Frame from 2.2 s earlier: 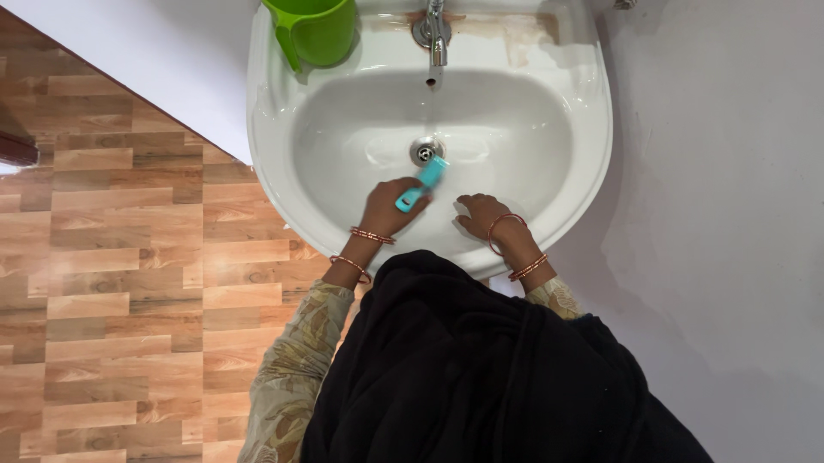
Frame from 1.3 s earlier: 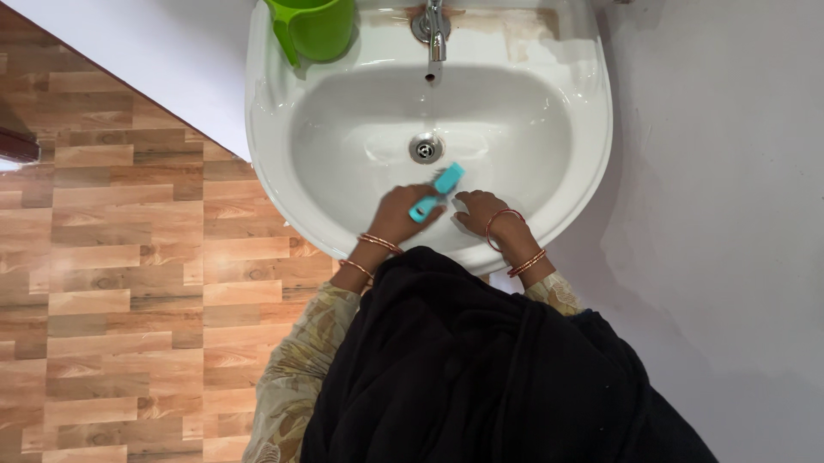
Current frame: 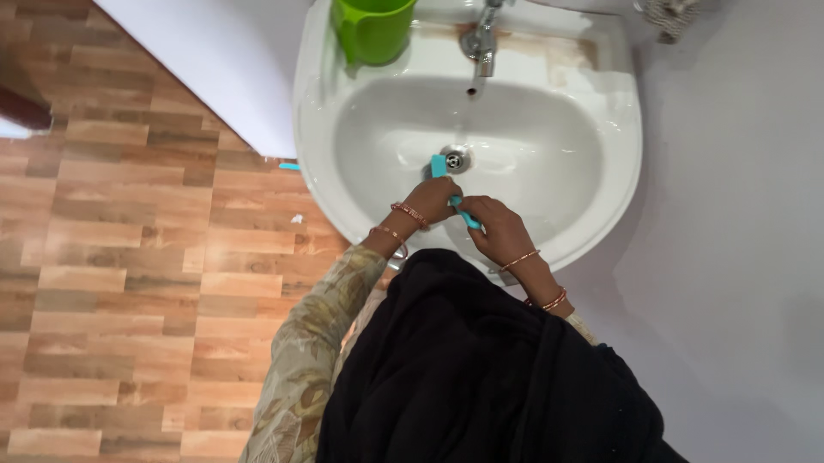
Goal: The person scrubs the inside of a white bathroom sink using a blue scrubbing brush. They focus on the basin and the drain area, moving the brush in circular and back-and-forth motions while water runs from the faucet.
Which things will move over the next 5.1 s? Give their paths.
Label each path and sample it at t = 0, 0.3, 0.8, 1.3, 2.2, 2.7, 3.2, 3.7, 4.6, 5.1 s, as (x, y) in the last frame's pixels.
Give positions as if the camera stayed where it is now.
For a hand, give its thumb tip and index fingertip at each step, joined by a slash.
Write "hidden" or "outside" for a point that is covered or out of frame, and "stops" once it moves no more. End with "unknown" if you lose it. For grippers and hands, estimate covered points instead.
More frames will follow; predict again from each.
turquoise scrubbing brush: (452, 195) (453, 196) (447, 196) (454, 205) (481, 191) (494, 204) (472, 207) (478, 186) (465, 210) (471, 194)
left hand: (460, 210)/(458, 201) (446, 210)/(460, 184) (440, 198)/(444, 181) (429, 165)/(430, 150) (421, 180)/(420, 154) (419, 179)/(416, 151) (425, 189)/(421, 153) (437, 190)/(425, 153) (455, 219)/(446, 184) (449, 215)/(450, 180)
right hand: (471, 221)/(460, 204) (471, 228)/(454, 206) (465, 223)/(454, 202) (481, 234)/(463, 212) (496, 226)/(484, 209) (502, 235)/(491, 219) (493, 235)/(479, 218) (490, 223)/(477, 206) (485, 243)/(473, 220) (483, 231)/(475, 209)

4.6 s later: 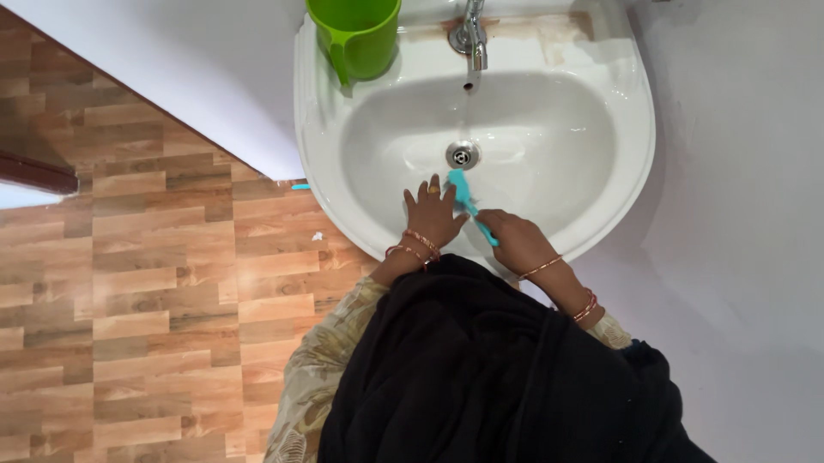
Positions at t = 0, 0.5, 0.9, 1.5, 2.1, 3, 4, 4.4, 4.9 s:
turquoise scrubbing brush: (471, 208) (475, 191) (477, 189) (472, 210) (463, 195) (495, 221) (482, 211) (482, 199) (489, 183)
left hand: (465, 218)/(450, 185) (459, 214)/(454, 179) (457, 215)/(452, 182) (453, 222)/(452, 187) (451, 220)/(450, 182) (448, 221)/(448, 189) (455, 215)/(451, 182) stops
right hand: (497, 237)/(481, 217) (493, 226)/(481, 205) (485, 224)/(476, 207) (485, 237)/(476, 222) (471, 228)/(463, 211) (494, 247)/(487, 235) (507, 236)/(490, 223) (502, 227)/(489, 213) (503, 209)/(492, 196)

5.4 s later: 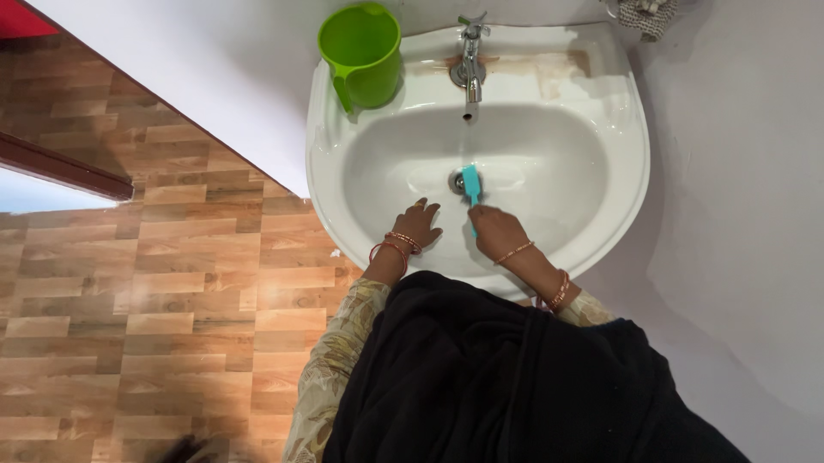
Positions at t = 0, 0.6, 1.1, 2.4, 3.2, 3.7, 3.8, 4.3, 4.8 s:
turquoise scrubbing brush: (474, 201) (449, 205) (465, 196) (440, 214) (442, 212) (454, 195) (456, 203) (450, 215) (442, 213)
right hand: (483, 230)/(473, 219) (472, 228)/(457, 214) (471, 225)/(459, 211) (463, 238)/(448, 224) (464, 235)/(451, 222) (465, 224)/(455, 213) (466, 230)/(456, 218) (466, 241)/(452, 227) (463, 239)/(449, 224)

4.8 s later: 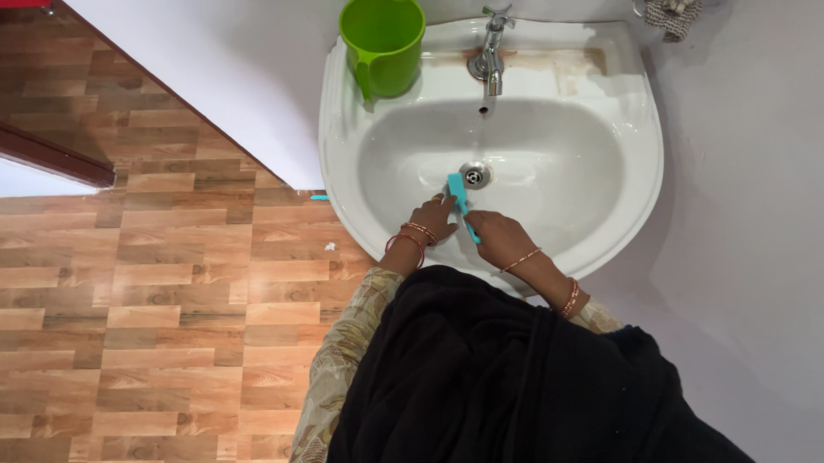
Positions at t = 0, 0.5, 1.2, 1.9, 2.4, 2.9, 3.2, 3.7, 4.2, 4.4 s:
turquoise scrubbing brush: (463, 208) (468, 198) (463, 204) (456, 190) (464, 204) (467, 198) (476, 200) (474, 197) (487, 199) (474, 191)
left hand: (456, 229)/(453, 197) (455, 231)/(454, 198) (463, 226)/(472, 197) (464, 205)/(458, 194) (485, 220)/(468, 210) (483, 212)/(472, 204) (490, 214)/(480, 207) (496, 209)/(481, 207) (500, 212)/(488, 208) (494, 206)/(483, 200)
right hand: (484, 234)/(470, 220) (477, 227)/(469, 215) (462, 227)/(468, 201) (492, 248)/(490, 225) (504, 233)/(499, 209) (503, 239)/(498, 222) stops

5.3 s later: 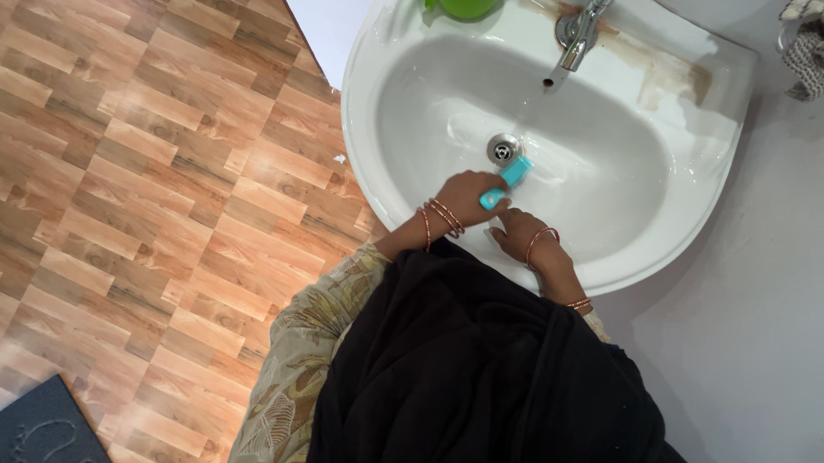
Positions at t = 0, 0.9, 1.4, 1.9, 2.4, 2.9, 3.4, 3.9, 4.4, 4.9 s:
turquoise scrubbing brush: (505, 184) (498, 173) (481, 158) (499, 180) (509, 191) (492, 174) (486, 161) (493, 164) (500, 187) (484, 189)
left hand: (505, 203)/(501, 191) (503, 194)/(499, 179) (497, 189)/(489, 168) (504, 203)/(501, 188) (510, 213)/(507, 198) (504, 200)/(499, 177) (502, 191)/(493, 168) (499, 188)/(509, 146) (492, 211)/(513, 181) (476, 184)/(490, 158)
right hand: (491, 231)/(498, 215) (492, 231)/(499, 210) (491, 231)/(497, 214) (491, 232)/(500, 218) (492, 233)/(503, 223) (491, 233)/(500, 222) (494, 223)/(499, 202) (486, 215)/(501, 177) (513, 218)/(508, 193) (500, 222)/(489, 197)

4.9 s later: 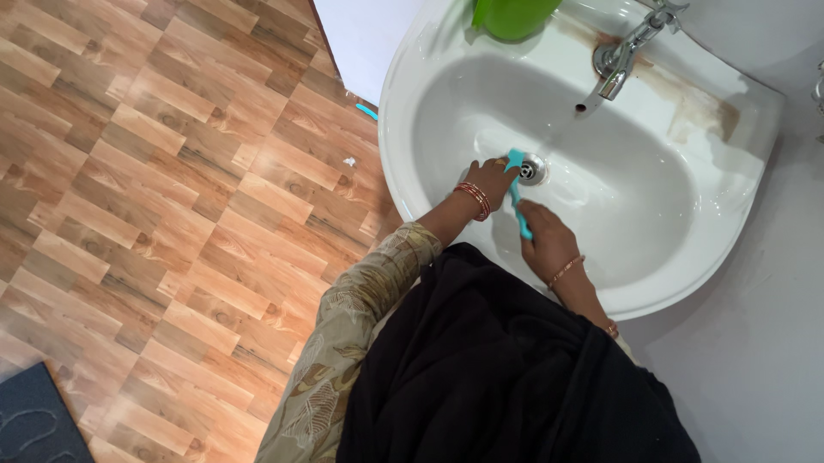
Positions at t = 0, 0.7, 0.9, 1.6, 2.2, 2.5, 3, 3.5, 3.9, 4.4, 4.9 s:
turquoise scrubbing brush: (516, 195) (498, 208) (514, 198) (486, 185) (506, 188) (486, 180) (509, 182) (510, 201) (510, 201) (503, 210) (484, 190)
left hand: (500, 191)/(516, 167) (493, 196)/(507, 169) (487, 193)/(501, 178) (491, 202)/(499, 184) (483, 198)/(487, 178) (475, 186)/(481, 159) (473, 192)/(485, 170) (475, 187)/(487, 166) (474, 191)/(486, 171) (474, 193)/(487, 169) (463, 193)/(483, 170)
right hand: (529, 229)/(521, 204) (508, 239)/(503, 217) (513, 232)/(510, 207) (493, 216)/(491, 194) (499, 221)/(497, 196) (487, 215)/(484, 191) (500, 218)/(498, 198) (503, 236)/(498, 213) (502, 236)/(500, 213) (500, 238)/(497, 219) (480, 230)/(476, 206)

